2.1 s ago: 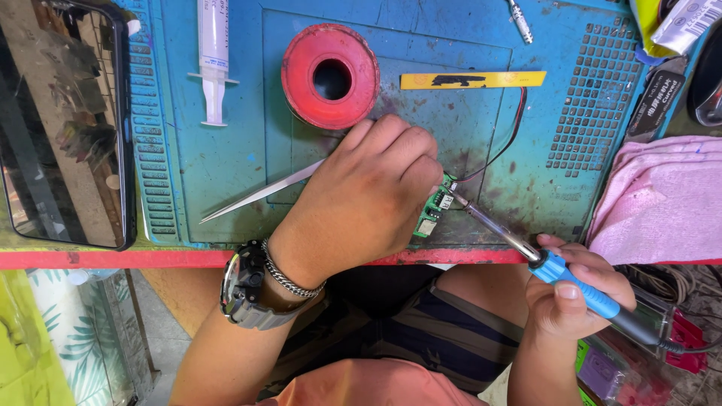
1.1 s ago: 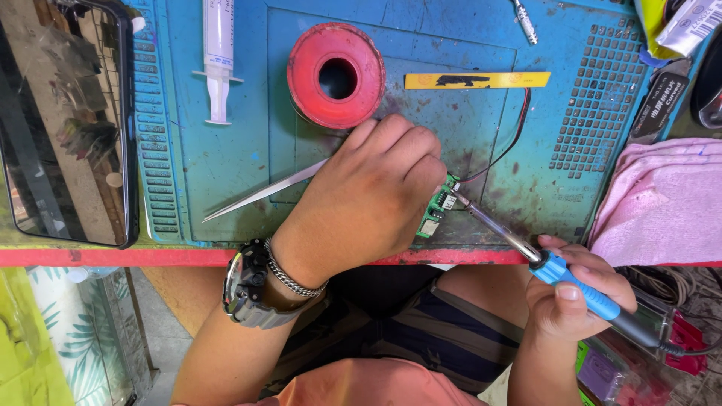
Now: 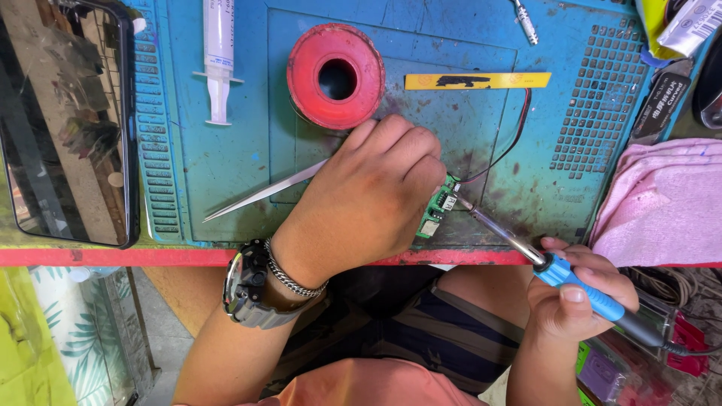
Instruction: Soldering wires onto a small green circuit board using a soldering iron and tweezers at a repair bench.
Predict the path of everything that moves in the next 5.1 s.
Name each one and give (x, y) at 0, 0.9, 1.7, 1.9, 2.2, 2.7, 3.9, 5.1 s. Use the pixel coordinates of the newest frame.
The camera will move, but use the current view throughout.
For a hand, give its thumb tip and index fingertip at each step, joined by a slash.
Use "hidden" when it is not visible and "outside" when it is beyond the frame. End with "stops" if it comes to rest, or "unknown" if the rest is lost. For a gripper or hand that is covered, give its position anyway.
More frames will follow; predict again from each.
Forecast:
blue-handled soldering iron: (551, 270) (560, 268) (560, 257) (563, 256) (562, 262) (492, 354) (516, 321) (501, 316)
small green circuit board: (438, 205) (443, 208) (444, 210) (447, 212) (470, 211) (480, 218) (483, 205) (473, 222)
yellow strip with red and black wires: (477, 81) (477, 81) (477, 81) (477, 81) (477, 81) (477, 81) (488, 131) (463, 86)
left hand: (411, 186)/(417, 186) (431, 180)/(433, 185) (418, 235)/(462, 179) (411, 235)/(467, 173) (432, 233)/(439, 226) (463, 220)/(469, 226) (467, 245)/(483, 261) (453, 223)/(446, 230)
right hand: (573, 289)/(586, 276) (583, 286)/(592, 273) (579, 276)/(591, 266) (580, 277)/(596, 266) (579, 281)/(587, 269) (474, 385)/(525, 363) (513, 348)/(529, 332) (497, 344)/(514, 327)

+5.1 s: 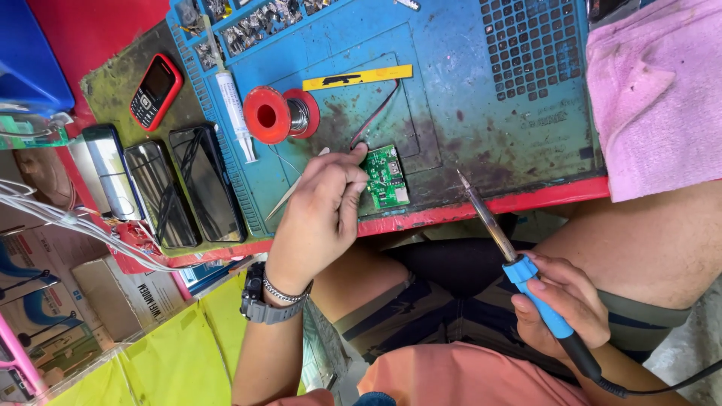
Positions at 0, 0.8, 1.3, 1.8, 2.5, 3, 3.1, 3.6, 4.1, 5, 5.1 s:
blue-handled soldering iron: (519, 270) (529, 268) (527, 281) (531, 260) (535, 245) (537, 240) stops
small green circuit board: (384, 177) (409, 188) (406, 187) (404, 183) stops
yellow strip with red and black wires: (358, 78) (367, 89) stops
left hand: (357, 182)/(358, 189) (400, 192)/(405, 189) (391, 187)/(399, 184) (385, 182)/(392, 178) stops
right hand: (520, 300)/(536, 280) (529, 298)/(546, 279) (538, 312)/(550, 288) (552, 279)/(553, 263) (565, 262)/(555, 247) (569, 249)/(562, 241) (567, 248)/(560, 241) stops

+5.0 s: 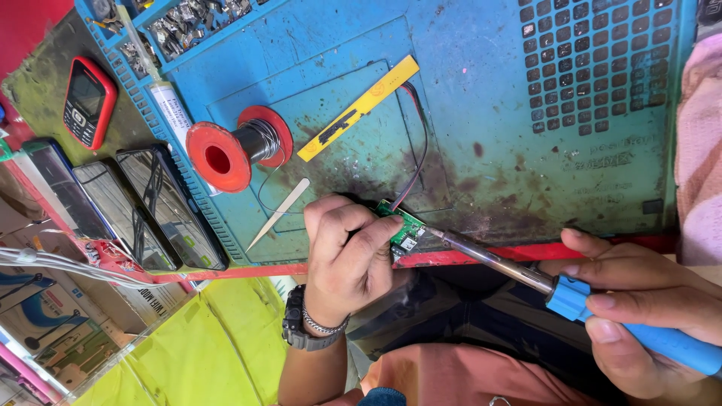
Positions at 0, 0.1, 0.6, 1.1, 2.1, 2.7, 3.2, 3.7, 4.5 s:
right hand: (606, 318)/(598, 306) (606, 318)/(601, 306) (605, 318)/(599, 307) (595, 317)/(593, 313) (590, 318)/(591, 310) (593, 316)/(592, 312) (592, 314)/(596, 309) (599, 325)/(606, 316) (591, 328)/(595, 317)

